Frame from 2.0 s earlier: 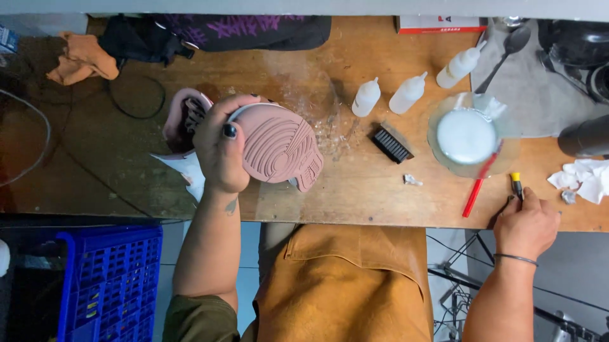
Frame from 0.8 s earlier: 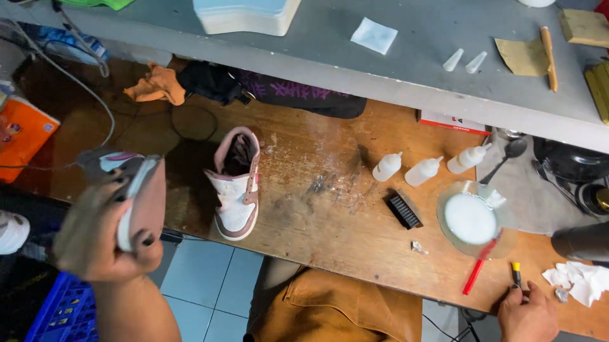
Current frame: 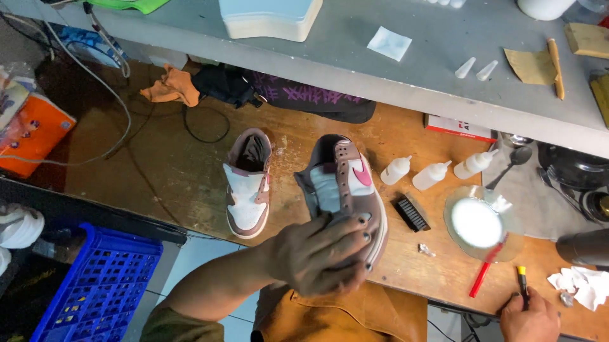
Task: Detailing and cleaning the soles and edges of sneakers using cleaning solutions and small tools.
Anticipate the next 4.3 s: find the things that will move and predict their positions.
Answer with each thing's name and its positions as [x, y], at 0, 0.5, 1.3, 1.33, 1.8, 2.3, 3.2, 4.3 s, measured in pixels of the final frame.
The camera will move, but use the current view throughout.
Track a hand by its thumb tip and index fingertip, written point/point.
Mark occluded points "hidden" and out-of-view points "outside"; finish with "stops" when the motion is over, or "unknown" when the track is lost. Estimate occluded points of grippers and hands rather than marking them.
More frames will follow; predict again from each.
pink and white sneaker: [343, 195] [343, 167] [336, 165] stops
pink and white sneaker with laces inside: [247, 183] [247, 183] [247, 183] [247, 183] [252, 179] [253, 185] [339, 276] [380, 245]
translucent squeeze bottle: [430, 175] [430, 175] [430, 175] [430, 175] [430, 175] [430, 175] [425, 176] [486, 270]
small stained cotton wad: [426, 250] [426, 250] [426, 250] [426, 250] [424, 246] [423, 242] hidden [536, 259]
left hand: [365, 265]/[365, 266] [354, 218]/[365, 217] [296, 171]/[305, 168] [288, 168]/[298, 165] [244, 178]/[235, 146] [263, 181]/[244, 173] [336, 241]/[314, 256] [397, 245]/[371, 243]
right hand: [520, 297]/[533, 286] [523, 295]/[530, 283] [487, 286]/[482, 275] [474, 284]/[470, 273] [421, 251]/[421, 239] [424, 246]/[421, 241] [425, 155]/[421, 152] [535, 261]/[531, 257]

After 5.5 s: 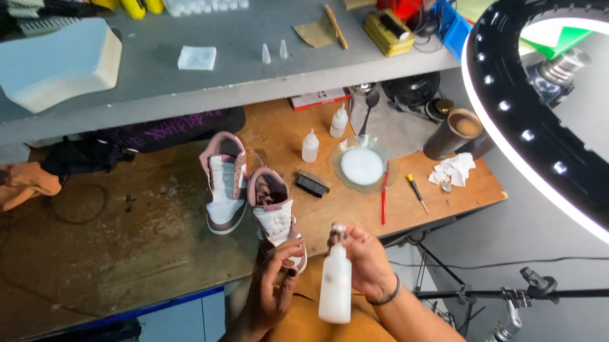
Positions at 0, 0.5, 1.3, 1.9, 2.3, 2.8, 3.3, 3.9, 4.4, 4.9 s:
pink and white sneaker with laces inside: [274, 215] [272, 205] [272, 205] [272, 205] [276, 204] [273, 203] [276, 202] stops
translucent squeeze bottle: [336, 283] [319, 253] [306, 235] [331, 227] [316, 170] [310, 161] [304, 153] stops
small stained cotton wad: [338, 231] [328, 206] [319, 194] [326, 189] [316, 199] [303, 213] [289, 227] hidden hidden hidden
left hand: [291, 271]/[301, 253] [289, 240]/[306, 221] [268, 185]/[295, 192] [233, 207]/[242, 207] [268, 224]/[253, 213] [263, 228]/[254, 219] [265, 228]/[262, 238] [266, 226]/[265, 238] [267, 223]/[269, 232] [267, 224]/[268, 232]
right hand: [340, 236]/[335, 230] [331, 209]/[328, 201] [319, 195]/[316, 192] [328, 193]/[325, 194] [342, 146]/[346, 137] [290, 135]/[287, 131] [294, 232]/[291, 226] [279, 224]/[276, 223] [286, 228]/[281, 225] [288, 224]/[283, 223]

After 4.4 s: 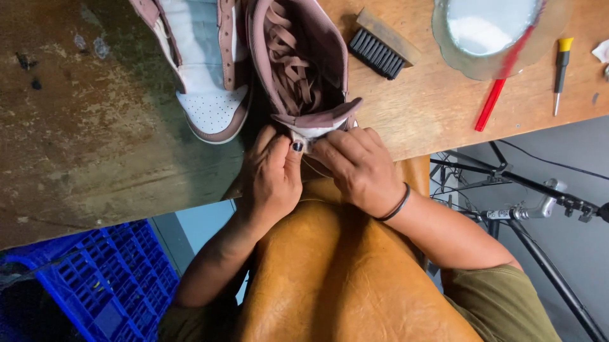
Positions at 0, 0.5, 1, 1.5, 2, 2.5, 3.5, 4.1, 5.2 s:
left hand: [294, 142]/[295, 152] [293, 144]/[294, 151] [290, 146]/[289, 153] [290, 146]/[289, 157] [293, 145]/[290, 153] [290, 145]/[291, 151] [293, 145]/[294, 150] [299, 153]/[300, 159] [304, 148]/[310, 149]
right hand: [327, 155]/[317, 144] [331, 148]/[321, 142] [334, 147]/[318, 141] [320, 149]/[308, 143] [330, 154]/[314, 152] [325, 151]/[314, 153] [330, 152]/[325, 150] [342, 149]/[337, 143] [328, 139]/[318, 137]

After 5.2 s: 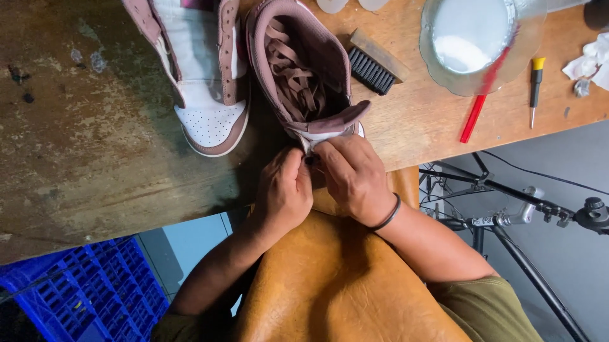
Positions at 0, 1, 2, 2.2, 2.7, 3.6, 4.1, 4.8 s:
pink and white sneaker with laces inside: [304, 87] [304, 84] [321, 97] [312, 105] [317, 140] [304, 146] [302, 148] [299, 148]
left hand: [301, 159]/[307, 160] [304, 156]/[308, 158] [322, 125]/[310, 71] [323, 134]/[305, 130] [348, 120]/[348, 161] [337, 157]/[331, 156] [337, 151]/[335, 153] [332, 151]/[330, 156]
right hand: [326, 151]/[316, 148] [326, 152]/[318, 146] [354, 154]/[346, 153] [354, 149]/[346, 150] [364, 156]/[356, 162] [374, 151]/[358, 156] [375, 174]/[350, 172] [365, 159]/[347, 161]

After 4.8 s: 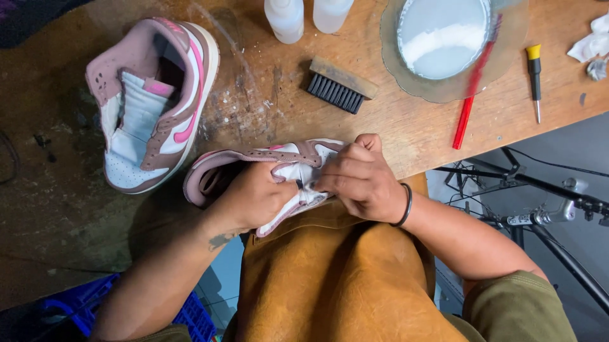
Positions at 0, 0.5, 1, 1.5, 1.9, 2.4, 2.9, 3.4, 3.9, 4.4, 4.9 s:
pink and white sneaker with laces inside: [273, 178] [272, 178] [274, 183] [272, 178] [271, 182] [273, 183] [270, 183] [268, 185] [265, 188] [272, 179] [267, 187]
left hand: [305, 177]/[305, 181] [302, 175]/[303, 181] [301, 174]/[300, 183] [295, 178]/[296, 186] [295, 180]/[297, 187] [289, 176]/[294, 176] [297, 180]/[297, 182] [297, 172]/[301, 170] [297, 170]/[303, 163] [293, 174]/[294, 174] [303, 173]/[308, 164]
right hand: [325, 189]/[314, 189] [323, 190]/[317, 194] [322, 191]/[320, 194] [322, 194]/[321, 197] [331, 179]/[330, 185] [319, 186]/[312, 172] [303, 188]/[300, 180] [311, 183]/[312, 176] [306, 187]/[298, 176] [306, 185]/[301, 174] [309, 190]/[314, 178]

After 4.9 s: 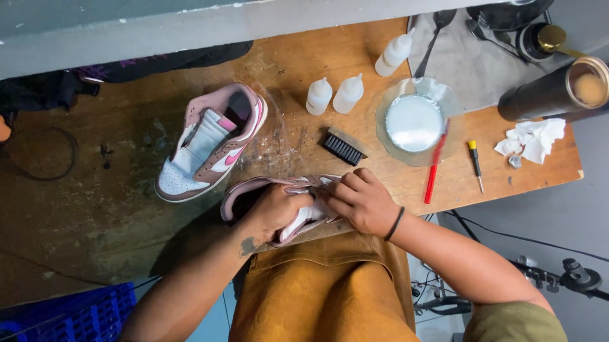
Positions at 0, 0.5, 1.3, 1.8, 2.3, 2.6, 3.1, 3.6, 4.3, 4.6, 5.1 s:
left hand: [318, 197]/[321, 193] [314, 185]/[315, 191] [320, 198]/[319, 196] [323, 197]/[318, 199] [317, 200]/[312, 202] [309, 202]/[307, 200] [323, 193]/[320, 191] [317, 190]/[317, 188] [301, 195]/[304, 203] stops
right hand: [326, 202]/[328, 198] [340, 195]/[336, 194] [321, 193]/[323, 195] [322, 196]/[322, 196] [324, 196]/[325, 200] [329, 191]/[333, 196] [318, 195]/[317, 196] [324, 196]/[320, 200] [317, 195]/[318, 197] [324, 193]/[320, 196] [317, 195]/[317, 200]

